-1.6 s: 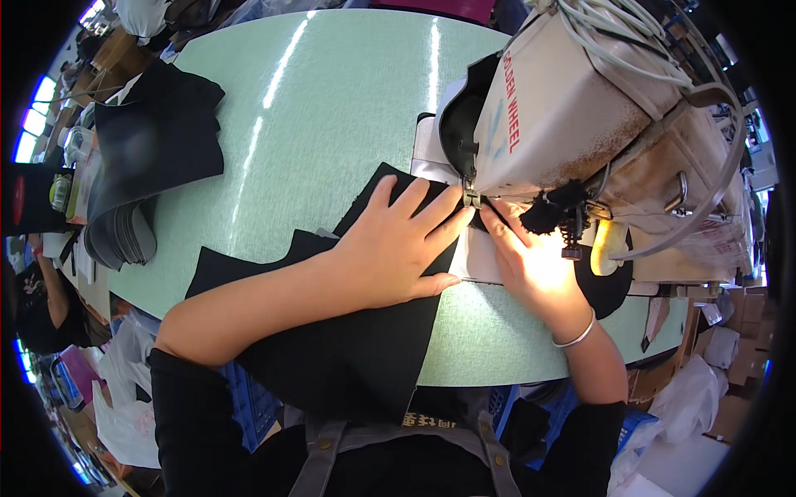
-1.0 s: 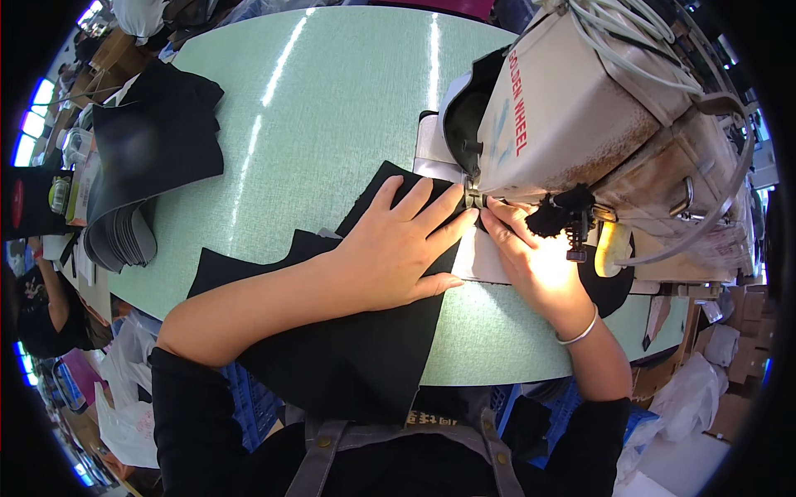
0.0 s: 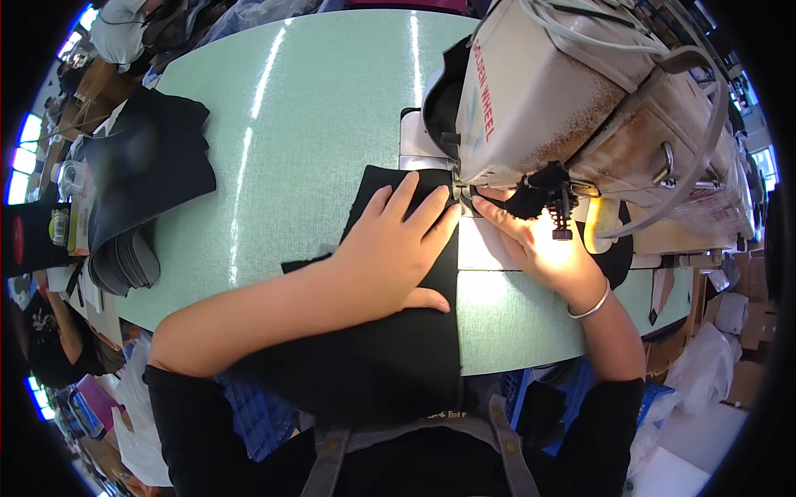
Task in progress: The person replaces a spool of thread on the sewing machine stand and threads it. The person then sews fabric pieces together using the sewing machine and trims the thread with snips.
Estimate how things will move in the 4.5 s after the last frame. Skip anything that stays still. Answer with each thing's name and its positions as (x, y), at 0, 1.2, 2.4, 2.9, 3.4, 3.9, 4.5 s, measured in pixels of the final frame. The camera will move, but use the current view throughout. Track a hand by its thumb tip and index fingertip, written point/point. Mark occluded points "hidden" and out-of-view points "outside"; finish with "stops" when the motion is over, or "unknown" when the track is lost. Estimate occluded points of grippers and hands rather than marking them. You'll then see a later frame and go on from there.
large black fabric panel: (373, 323) (370, 269) (334, 257) stops
black sole-shaped fabric piece: (490, 205) (505, 292) (501, 248) stops
sewn gray and black fabric bootie: (442, 106) (442, 106) (449, 22) (449, 18) (453, 16) (393, 7) (314, 341)
black thread snips: hidden hidden hidden hidden (524, 96) (578, 187) (582, 204)
left hand: (436, 305)/(449, 210) (435, 303)/(455, 219) (461, 81)/(450, 77) (467, 79)/(460, 75) (475, 79)/(462, 72) outside (296, 361)/(312, 320)
right hand: (501, 220)/(478, 192) (492, 246)/(477, 218) (623, 170)/(617, 172) (569, 92)/(562, 105) (528, 94)/(529, 96) (571, 195)/(579, 170) (395, 326)/(397, 303)

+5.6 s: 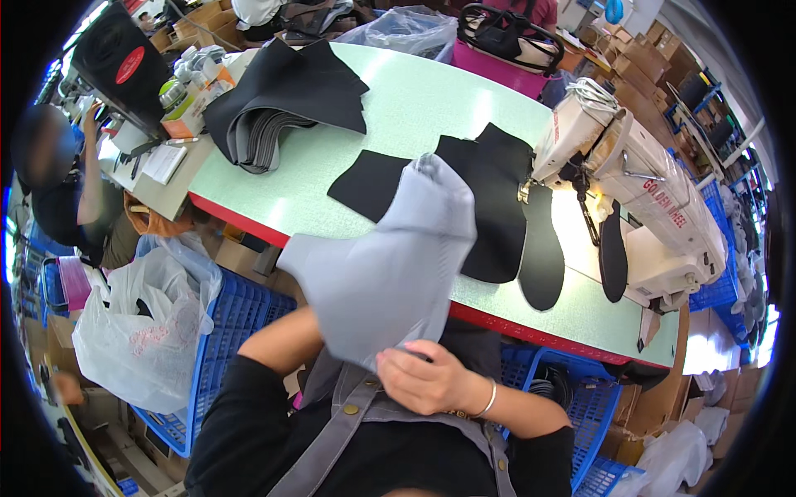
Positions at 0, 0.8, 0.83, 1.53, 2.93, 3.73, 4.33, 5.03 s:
large black fabric panel: (466, 186) (466, 186) (466, 186) (491, 197) (476, 157) (488, 154) (483, 157) (486, 146)
black sole-shaped fabric piece: (541, 246) (541, 246) (541, 246) (541, 246) (527, 246) (528, 244) (528, 243) (529, 229)
sewn gray and black fabric bootie: (388, 267) (429, 333) (460, 332) (706, 344) hidden hidden hidden hidden
left hand: (412, 278)/(445, 257) (433, 352)/(456, 326) (428, 356)/(452, 332) (488, 224)/(494, 208) (488, 258)/(509, 216) (494, 257)/(502, 233) (464, 265)/(506, 234) (471, 255)/(475, 253)
right hand: (392, 382)/(388, 373) (519, 346)/(528, 346) (540, 344)/(547, 347) (696, 369)/(699, 366) (526, 239)/(527, 208) (522, 252)/(521, 229) (525, 250)/(523, 226) (532, 247)/(525, 227)

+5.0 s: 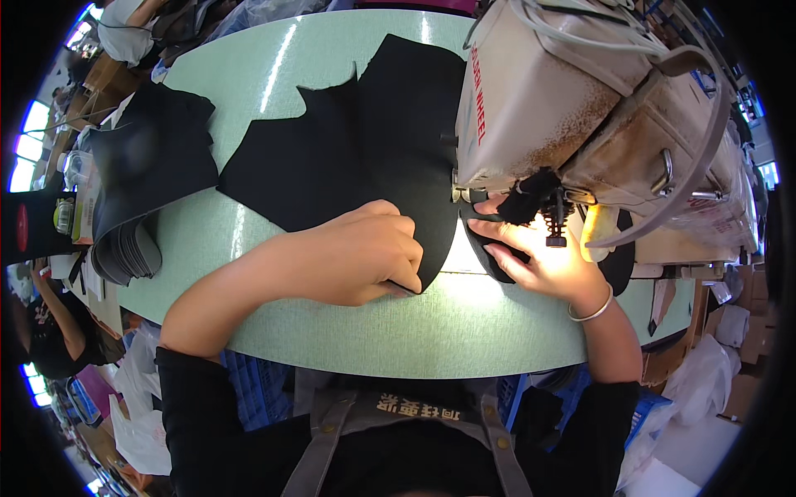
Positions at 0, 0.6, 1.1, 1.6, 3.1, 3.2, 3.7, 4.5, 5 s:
large black fabric panel: (354, 162) (355, 137) (358, 131) (353, 140) (359, 151) (360, 152) (368, 162) (374, 163) (375, 161)
black sole-shaped fabric piece: (483, 236) (478, 222) (479, 211) (475, 200) stops
left hand: (400, 302)/(407, 294) (404, 255)/(425, 258) (421, 239)/(438, 231) (439, 234)/(438, 234) (423, 236)/(430, 227) (428, 236)/(436, 225) (431, 241)/(435, 233) (434, 244)/(443, 233) (436, 248)/(444, 239)
right hand: (493, 250)/(477, 228) (499, 244)/(480, 221) (502, 231)/(486, 212) (507, 231)/(486, 211) (500, 232)/(480, 206) (496, 236)/(478, 207) (497, 241)/(472, 221) (484, 241)/(471, 224) (483, 243)/(472, 226)

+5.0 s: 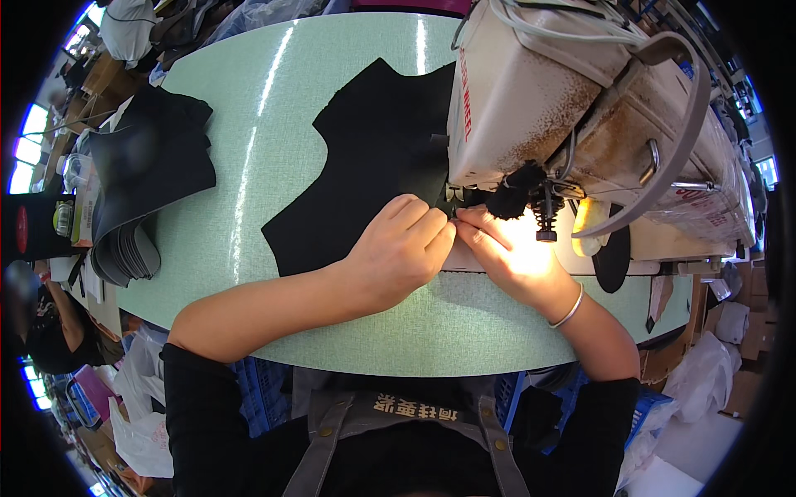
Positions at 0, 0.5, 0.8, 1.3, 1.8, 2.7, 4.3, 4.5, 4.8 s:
large black fabric panel: (369, 162) (361, 142) (360, 160) stops
left hand: (430, 247)/(438, 237) (438, 195)/(437, 181) (451, 196)/(445, 177) (441, 192)/(443, 175) (458, 192)/(449, 178) (455, 184)/(446, 174) (442, 179)/(438, 177) (441, 197)/(443, 194) (410, 330)/(413, 329)
right hand: (478, 241)/(466, 225) (484, 241)/(472, 228) (605, 287)/(615, 266) (752, 206)/(740, 194) (731, 248)/(723, 238) (584, 223)/(589, 207) (748, 263)/(748, 250) (753, 249)/(751, 248) (748, 240)/(742, 237)

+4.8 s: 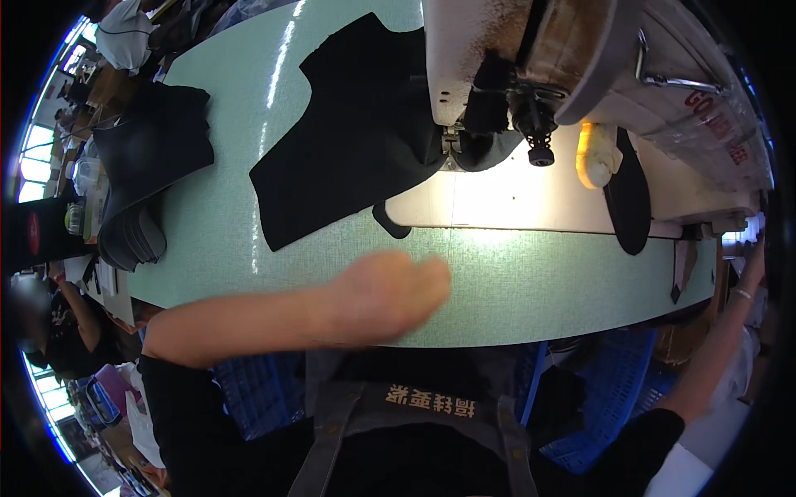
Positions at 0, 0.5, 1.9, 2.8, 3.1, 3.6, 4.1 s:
black thread snips: hidden hidden hidden (544, 262) (560, 222) (540, 211) (553, 200)
black sewing thread: hidden hidden (512, 228) (500, 237) (516, 242) (483, 246) (504, 252)
left hand: (417, 301)/(419, 299) (430, 389)/(427, 377) (446, 248)/(454, 239) (448, 224)/(457, 216) (444, 206)/(455, 197) (437, 178)/(438, 170) (436, 166)/(437, 163)

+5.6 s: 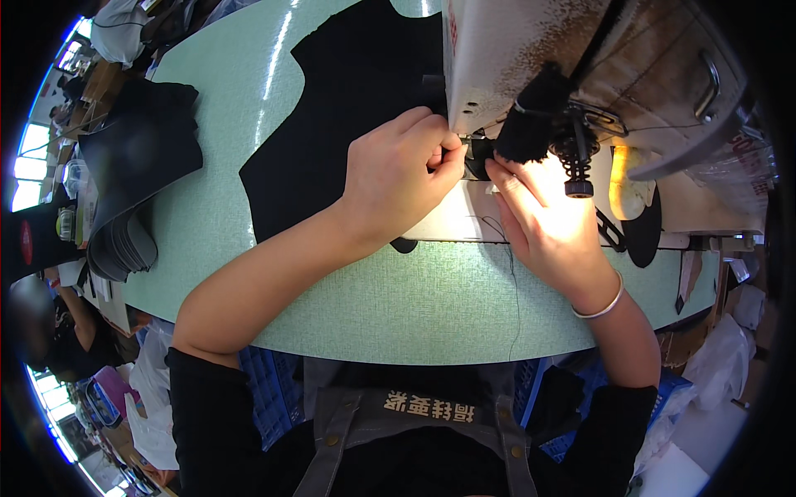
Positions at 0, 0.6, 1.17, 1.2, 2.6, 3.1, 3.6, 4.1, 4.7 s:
large black fabric panel: (342, 114) (342, 114) (342, 114) (342, 114) (342, 114) (342, 114) (339, 112) (348, 129) (350, 127)
right hand: (508, 197)/(494, 167) (508, 199)/(493, 167) (509, 195)/(493, 165) (509, 194)/(494, 165) (494, 199)/(487, 199) (514, 200)/(500, 177) (520, 183)/(505, 171) (520, 198)/(504, 187) (521, 207)/(502, 196)

